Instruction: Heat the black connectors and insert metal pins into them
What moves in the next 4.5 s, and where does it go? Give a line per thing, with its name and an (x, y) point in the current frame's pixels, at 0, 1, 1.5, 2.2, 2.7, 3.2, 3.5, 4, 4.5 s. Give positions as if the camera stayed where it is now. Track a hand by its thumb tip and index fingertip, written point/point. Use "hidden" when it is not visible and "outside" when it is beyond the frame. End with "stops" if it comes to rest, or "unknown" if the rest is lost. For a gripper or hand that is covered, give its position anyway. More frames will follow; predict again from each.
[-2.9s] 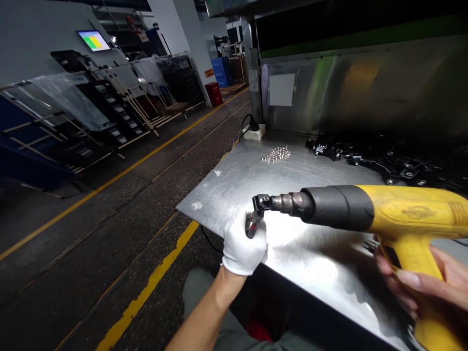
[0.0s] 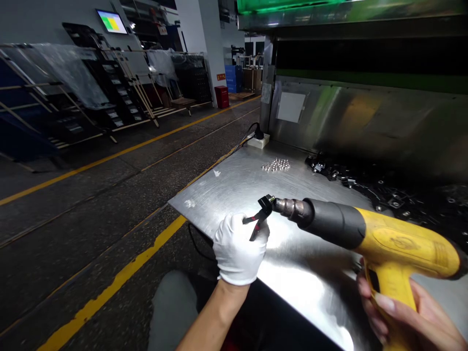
yellow heat gun: hidden (325, 217) (284, 194) (239, 168) stops
red and black pliers: (257, 222) (224, 248) (175, 310) (291, 255) (297, 252) (298, 254) (297, 256) (301, 249) (302, 250)
black plastic connector: (267, 203) (231, 223) (186, 276) (318, 237) (318, 252) (316, 256) (315, 258) (318, 253) (320, 255)
metal hex key: hidden (414, 270) (414, 270) (425, 252) (406, 272) (388, 277) (382, 278) (376, 274) (376, 275)
small metal insert: hidden (232, 219) (185, 272) (322, 236) (323, 255) (322, 259) (321, 262) (323, 256) (325, 258)
left hand: (260, 221)/(248, 224) (230, 246)/(232, 254) (181, 305)/(200, 305) (306, 267)/(298, 268) (303, 260)/(305, 247) (302, 261)/(304, 247) (303, 264)/(301, 246) (308, 259)/(291, 246) (311, 259)/(292, 246)

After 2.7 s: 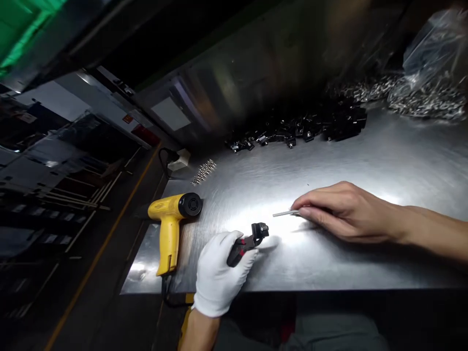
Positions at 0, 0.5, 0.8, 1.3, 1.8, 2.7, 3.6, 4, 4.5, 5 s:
red and black pliers: (240, 250) (245, 248) (247, 249) (252, 237) (254, 237) (260, 236) (265, 239) (269, 238) (266, 239) (263, 235)
black plastic connector: (260, 231) (263, 234) (265, 235) (269, 226) (272, 227) (276, 221) (279, 222) (279, 218) (280, 222) (280, 225)
metal hex key: (294, 212) (295, 221) (294, 223) (297, 217) (297, 218) (299, 218) (302, 224) (303, 224) (304, 223) (301, 220)
small metal insert: (265, 230) (269, 233) (271, 234) (275, 225) (277, 225) (281, 219) (285, 220) (285, 216) (286, 220) (288, 223)
left hand: (250, 250)/(245, 239) (252, 250)/(247, 238) (256, 251)/(247, 237) (259, 242)/(245, 241) (261, 240)/(246, 239) (268, 239)/(251, 246) (276, 241)/(256, 251) (281, 240)/(259, 252) (279, 243)/(256, 251) (272, 240)/(251, 235)
right hand: (307, 211)/(296, 209) (306, 224)/(294, 225) (305, 225)/(294, 227) (303, 218)/(299, 223) (302, 220)/(299, 223) (307, 221)/(313, 227) (309, 225)/(315, 231) (310, 223)/(315, 230) (310, 223)/(317, 225) (309, 221)/(316, 223)

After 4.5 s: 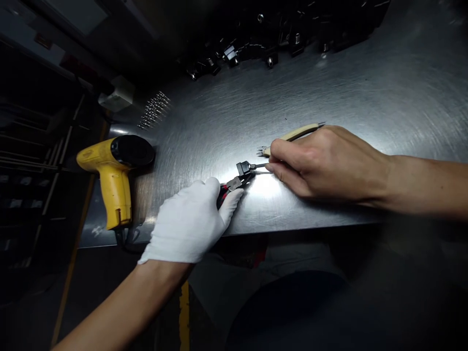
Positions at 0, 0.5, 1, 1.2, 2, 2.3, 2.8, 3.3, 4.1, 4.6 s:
red and black pliers: (226, 189) (224, 185) (224, 185) (224, 182) (221, 180) (215, 196) (211, 195) (312, 254) (422, 267) (204, 202)
black plastic connector: (244, 170) (245, 174) (246, 176) (247, 171) (241, 162) (239, 182) (233, 180) (360, 235) hidden hidden
metal hex key: (266, 165) (265, 163) (262, 157) (263, 154) (262, 160) (261, 184) (249, 183) (349, 119) (326, 144) (243, 179)
small metal insert: (252, 167) (252, 169) (254, 170) (254, 165) (248, 160) (244, 181) (236, 185) (343, 116) (317, 143) (223, 171)
left hand: (240, 192)/(216, 202) (233, 189)/(211, 186) (233, 189)/(210, 185) (234, 187)/(211, 183) (232, 185)/(212, 190) (224, 202)/(208, 201) (222, 202)/(209, 202) (326, 273)/(298, 259) (451, 346)/(445, 289) (202, 230)/(198, 218)
right hand: (276, 166)/(284, 169) (274, 163)/(284, 166) (270, 159)/(286, 152) (272, 158)/(284, 152) (271, 163)/(275, 168) (267, 190)/(276, 191) (254, 192)/(264, 193) (353, 121)/(355, 132) (333, 144)/(322, 159) (240, 179)/(239, 168)

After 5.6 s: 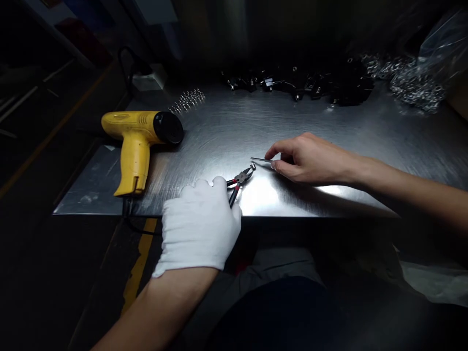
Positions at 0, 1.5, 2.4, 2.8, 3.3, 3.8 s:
red and black pliers: (238, 183) (241, 181) (240, 181) (230, 197) (232, 215) (231, 215)
metal hex key: (272, 162) (274, 175) (276, 177) (321, 130) (311, 141) (296, 157)
cream-handled cutters: (306, 151) (306, 151) (306, 151) (306, 151) (303, 160) (243, 191)
small metal insert: (253, 167) (256, 170) (259, 169) (245, 171) (227, 192) (225, 193)
left hand: (238, 198)/(220, 196) (240, 196)/(223, 191) (250, 192)/(223, 195) (235, 201)/(240, 220) (230, 216)/(251, 235) (232, 217)/(249, 227)
right hand: (278, 165)/(267, 162) (280, 179)/(271, 173) (280, 180)/(271, 172) (321, 140)/(315, 132) (312, 177)/(308, 148) (239, 195)/(262, 210)

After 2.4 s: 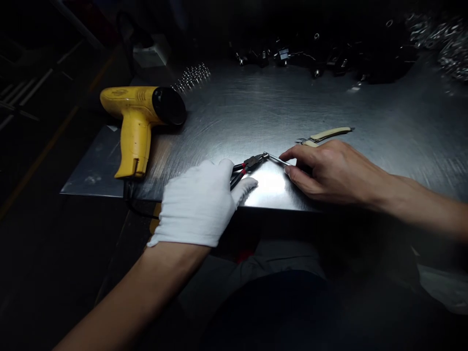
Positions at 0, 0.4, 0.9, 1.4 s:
red and black pliers: (244, 168) (231, 184) (233, 204) (232, 204)
metal hex key: (285, 164) (345, 109) (333, 120) (315, 137)
cream-handled cutters: (322, 137) (322, 137) (316, 146) (244, 178)
small metal insert: (265, 155) (249, 155) (228, 178) (226, 180)
left hand: (254, 180)/(225, 182) (236, 189)/(242, 210) (231, 206)/(253, 226) (233, 206)/(251, 219)
right hand: (289, 169)/(279, 159) (343, 121)/(336, 113) (327, 166)/(324, 133) (241, 182)/(266, 200)

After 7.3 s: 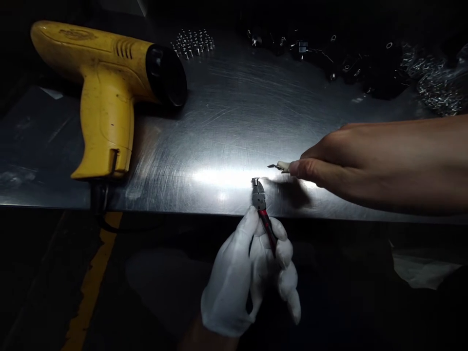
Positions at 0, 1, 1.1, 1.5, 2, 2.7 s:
cream-handled cutters: (288, 168) (280, 182) (280, 180) stops
right hand: (287, 171)/(333, 195) (285, 193)/(285, 179) (285, 191)/(286, 177) (285, 192)/(287, 179) (284, 194)/(287, 187) (281, 189)/(281, 182)

